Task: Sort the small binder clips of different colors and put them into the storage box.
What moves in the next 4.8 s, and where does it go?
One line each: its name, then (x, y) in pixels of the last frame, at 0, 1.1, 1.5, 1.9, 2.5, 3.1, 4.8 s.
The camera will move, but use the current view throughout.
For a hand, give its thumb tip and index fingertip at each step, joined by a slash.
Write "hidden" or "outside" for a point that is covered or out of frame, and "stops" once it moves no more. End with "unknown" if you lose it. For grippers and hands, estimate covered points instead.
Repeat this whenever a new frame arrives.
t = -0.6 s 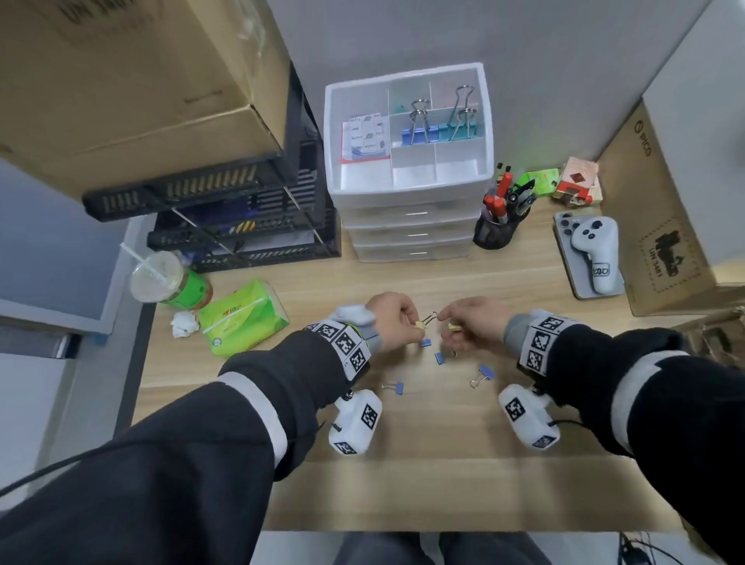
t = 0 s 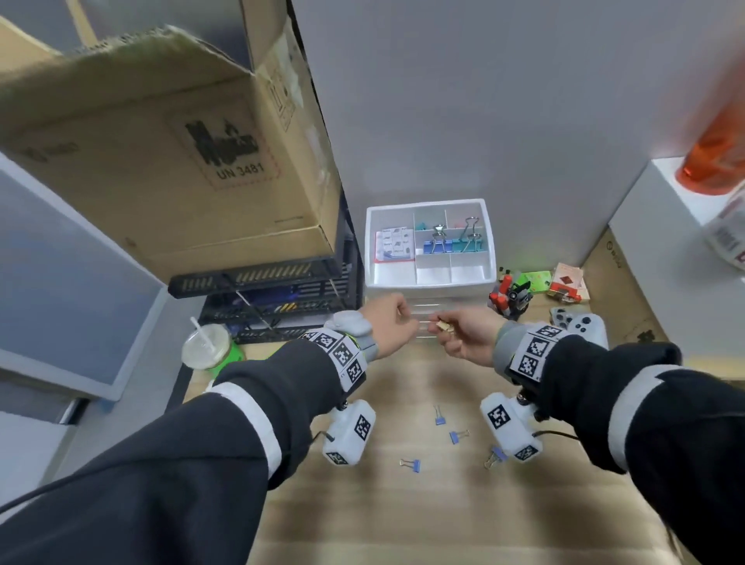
small yellow binder clips: (443, 327) (426, 273) stops
small blue binder clip: (413, 465) (413, 465) (415, 464) (418, 463) (412, 452) (392, 440) hidden
small blue binder clip: (440, 419) (440, 419) (440, 419) (440, 419) (440, 419) (437, 417) (485, 260)
left hand: (418, 319)/(408, 317) (382, 398)/(376, 382) (402, 471)/(406, 456) (414, 467)/(414, 456) (408, 458)/(410, 448) (393, 447)/(388, 440) (392, 282)/(385, 264)
right hand: (437, 318)/(432, 319) (478, 323)/(476, 327) (490, 455)/(499, 459) (476, 442)/(483, 439) (458, 437)/(461, 434) (431, 420)/(450, 415) (474, 258)/(468, 249)

